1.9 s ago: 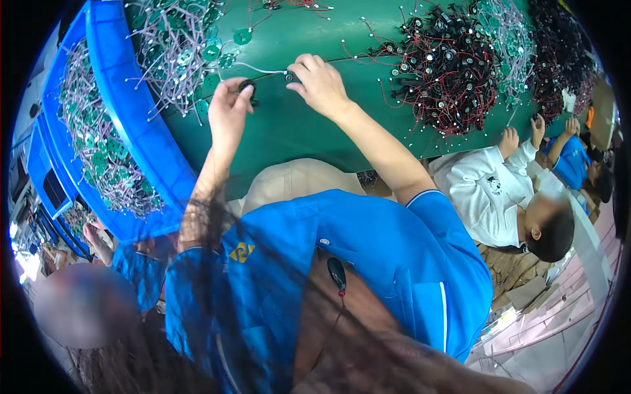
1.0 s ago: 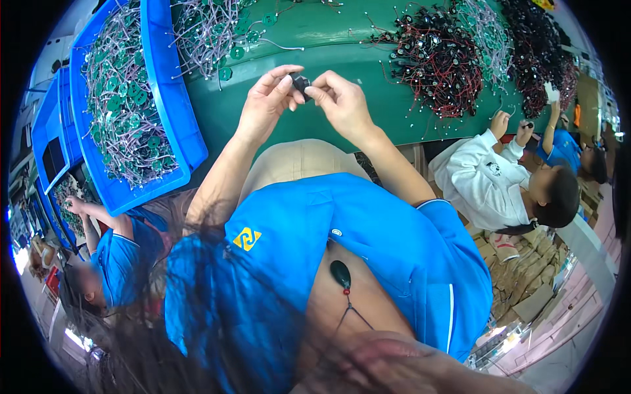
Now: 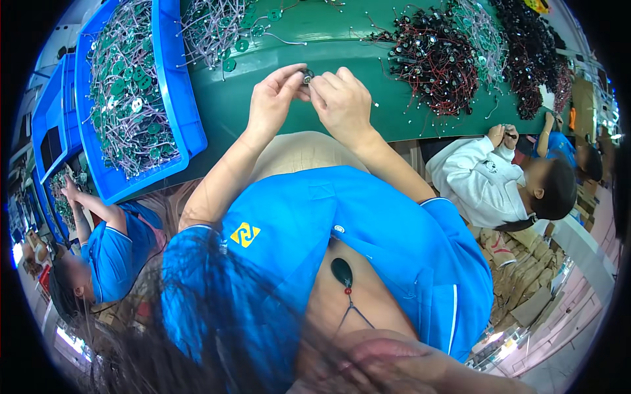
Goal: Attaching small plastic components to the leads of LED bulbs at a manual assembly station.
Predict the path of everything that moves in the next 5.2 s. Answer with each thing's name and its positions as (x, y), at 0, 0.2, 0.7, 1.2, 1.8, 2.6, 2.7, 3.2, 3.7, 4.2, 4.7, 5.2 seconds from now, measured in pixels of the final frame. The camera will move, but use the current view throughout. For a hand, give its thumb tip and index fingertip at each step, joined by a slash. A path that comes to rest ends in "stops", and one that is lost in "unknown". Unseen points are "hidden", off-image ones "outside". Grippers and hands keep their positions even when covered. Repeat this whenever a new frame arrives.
black plastic ring housing: (307, 77) (305, 77) (302, 79) (303, 81) (338, 85) hidden hidden hidden hidden hidden hidden hidden
small round buzzer with red leads: (308, 79) (307, 78) (305, 81) (305, 83) (337, 86) hidden hidden hidden hidden hidden hidden hidden
black plastic ring housing: hidden hidden hidden hidden outside outside outside outside outside outside (308, 44) (317, 63)
left hand: (299, 76)/(304, 66) (306, 81)/(308, 70) (303, 81)/(306, 70) (304, 81)/(307, 74) (336, 81)/(339, 77) outside outside outside outside outside (300, 37)/(302, 23) (305, 66)/(309, 45)
right hand: (313, 92)/(318, 90) (314, 92)/(319, 90) (314, 97)/(315, 91) (315, 101)/(315, 97) (343, 98)/(350, 88) (378, 2)/outside outside outside outside outside (317, 25)/(316, 19) (330, 72)/(332, 77)

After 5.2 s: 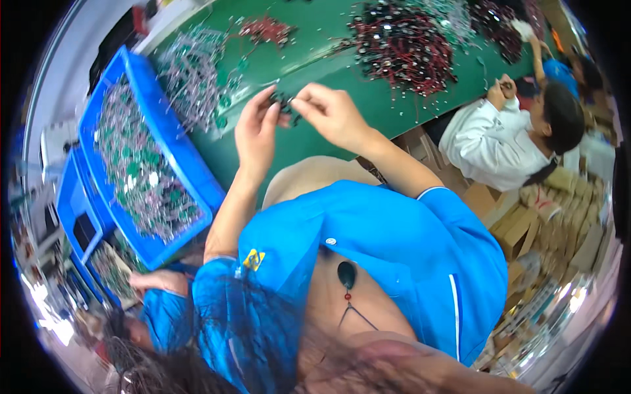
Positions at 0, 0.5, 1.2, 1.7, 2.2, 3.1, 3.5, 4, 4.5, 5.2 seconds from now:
black plastic ring housing: (281, 101) (291, 112) (295, 119) (291, 116) (362, 58) hidden hidden hidden hidden hidden
black plastic ring housing: outside outside outside outside outside outside (275, 16) (259, 47) (269, 126) (282, 124)
small round buzzer with red leads: (290, 102) (295, 114) (299, 117) (292, 116) (363, 60) hidden hidden hidden hidden hidden
left hand: (275, 107)/(271, 88) (285, 117)/(283, 102) (299, 122)/(296, 110) (295, 116)/(290, 109) (325, 89)/(317, 79) (280, 1)/outside (286, 3)/outside (254, 51)/(253, 49) (265, 126)/(270, 121) (277, 125)/(280, 108)
right hand: (295, 104)/(300, 107) (300, 118)/(304, 121) (307, 128)/(317, 123) (302, 123)/(312, 113) (359, 73)/(365, 70) (292, 48)/(298, 41) (290, 56)/(284, 53) (286, 61)/(285, 52) (239, 74)/(238, 59) (292, 121)/(292, 119)

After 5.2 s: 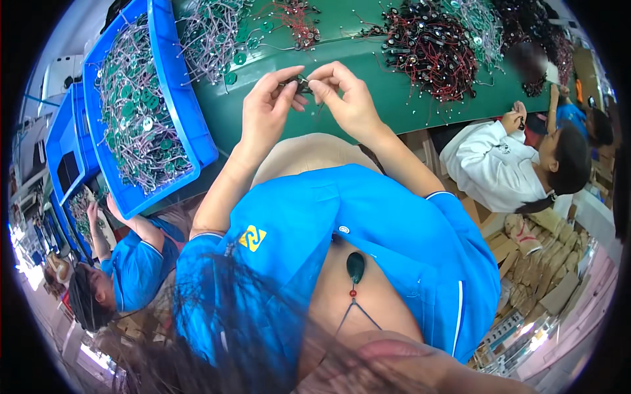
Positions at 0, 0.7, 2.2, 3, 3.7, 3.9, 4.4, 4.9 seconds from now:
black plastic ring housing: outside outside outside outside outside outside outside (299, 3)
left hand: (293, 86)/(301, 70) (292, 87)/(301, 69) (303, 91)/(307, 72) (303, 81)/(309, 73) (308, 22)/(310, 18) outside outside (290, 7)/(292, 4)
right hand: (311, 85)/(312, 83) (314, 101)/(321, 101) (311, 97)/(316, 95) (312, 96)/(318, 85) (371, 26)/(371, 20) (318, 22)/(322, 14) (335, 14)/(338, 13) (319, 6)/(321, 6)

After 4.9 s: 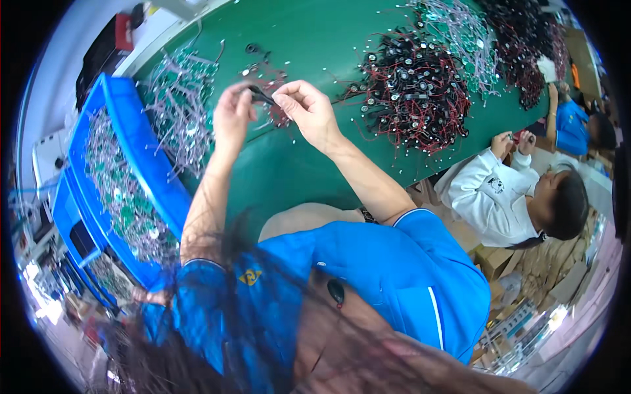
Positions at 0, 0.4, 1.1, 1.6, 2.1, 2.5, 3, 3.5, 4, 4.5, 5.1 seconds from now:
black plastic ring housing: (256, 94) (243, 186) (254, 222) (275, 223) (280, 211) (282, 217) (283, 213) (275, 207) (315, 176) hidden hidden
black plastic ring housing: (252, 48) (252, 48) (252, 48) (252, 48) hidden hidden hidden hidden hidden (247, 53) (238, 62)
small round buzzer with red leads: hidden hidden hidden (277, 224) (285, 214) (287, 220) (285, 215) (278, 208) (315, 177) hidden hidden
left hand: (249, 93)/(251, 85) (242, 184)/(245, 171) (260, 220)/(257, 211) (268, 220)/(273, 200) (272, 217)/(276, 197) (284, 222)/(283, 201) (286, 217)/(284, 200) (279, 205)/(276, 194) (314, 178)/(313, 166) (255, 50)/(243, 50) (240, 64)/(237, 58)
right hand: (277, 102)/(280, 98) (244, 175)/(246, 162) (261, 223)/(262, 211) (285, 231)/(290, 221) (292, 220)/(295, 217) (296, 229)/(302, 228) (295, 227)/(299, 224) (288, 222)/(296, 216) (323, 188)/(330, 181) (353, 82)/(357, 77) (278, 85)/(285, 80)

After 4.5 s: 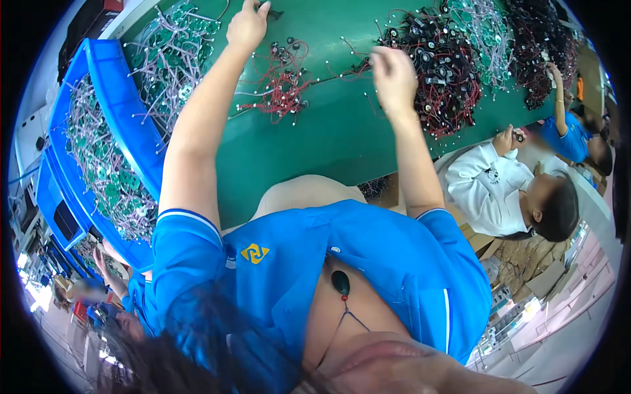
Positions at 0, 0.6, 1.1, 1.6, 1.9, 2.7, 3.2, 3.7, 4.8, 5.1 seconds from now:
black plastic ring housing: (262, 8) (252, 17) (282, 155) (286, 248) (293, 262) (300, 262) (293, 264) (263, 242) hidden hidden
small round buzzer with red leads: hidden (299, 41) (291, 118) (287, 179) (286, 213) (301, 203) (294, 203) (270, 192) hidden hidden
left hand: (270, 6)/(255, 5) (251, 20)/(248, 13) (276, 124)/(278, 119) (277, 184)/(273, 170) (277, 201)/(288, 177) (288, 207)/(295, 190) (294, 207)/(292, 192) (271, 187)/(267, 179) (315, 126)/(316, 116) (354, 47)/(346, 32)
right hand: (379, 56)/(383, 52) (293, 46)/(301, 42) (298, 116)/(291, 112) (302, 203)/(301, 198) (298, 218)/(300, 214) (309, 210)/(315, 208) (305, 214)/(312, 211) (281, 209)/(289, 204) (437, 108)/(443, 104) (483, 78)/(484, 76)

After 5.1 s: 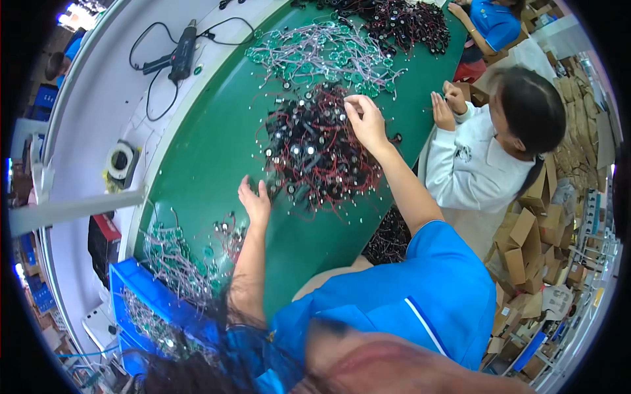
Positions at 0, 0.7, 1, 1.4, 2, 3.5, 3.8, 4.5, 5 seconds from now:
bunch of black plastic housings: hidden hidden hidden hidden hidden outside (231, 99) (287, 259) (277, 252)
left hand: (260, 183)/(248, 177) (256, 98)/(250, 94) (253, 100)/(250, 94) (248, 104)/(247, 98) (248, 104)/(249, 98) (250, 98)/(250, 97) (211, 132)/(226, 121) (274, 258)/(278, 253) (273, 270)/(264, 261)
right hand: (346, 106)/(347, 102) (312, 9)/outside (305, 2)/outside (290, 6)/outside (292, 2)/outside (272, 9)/outside (229, 117)/(223, 100) (286, 272)/(281, 256) (288, 249)/(286, 235)

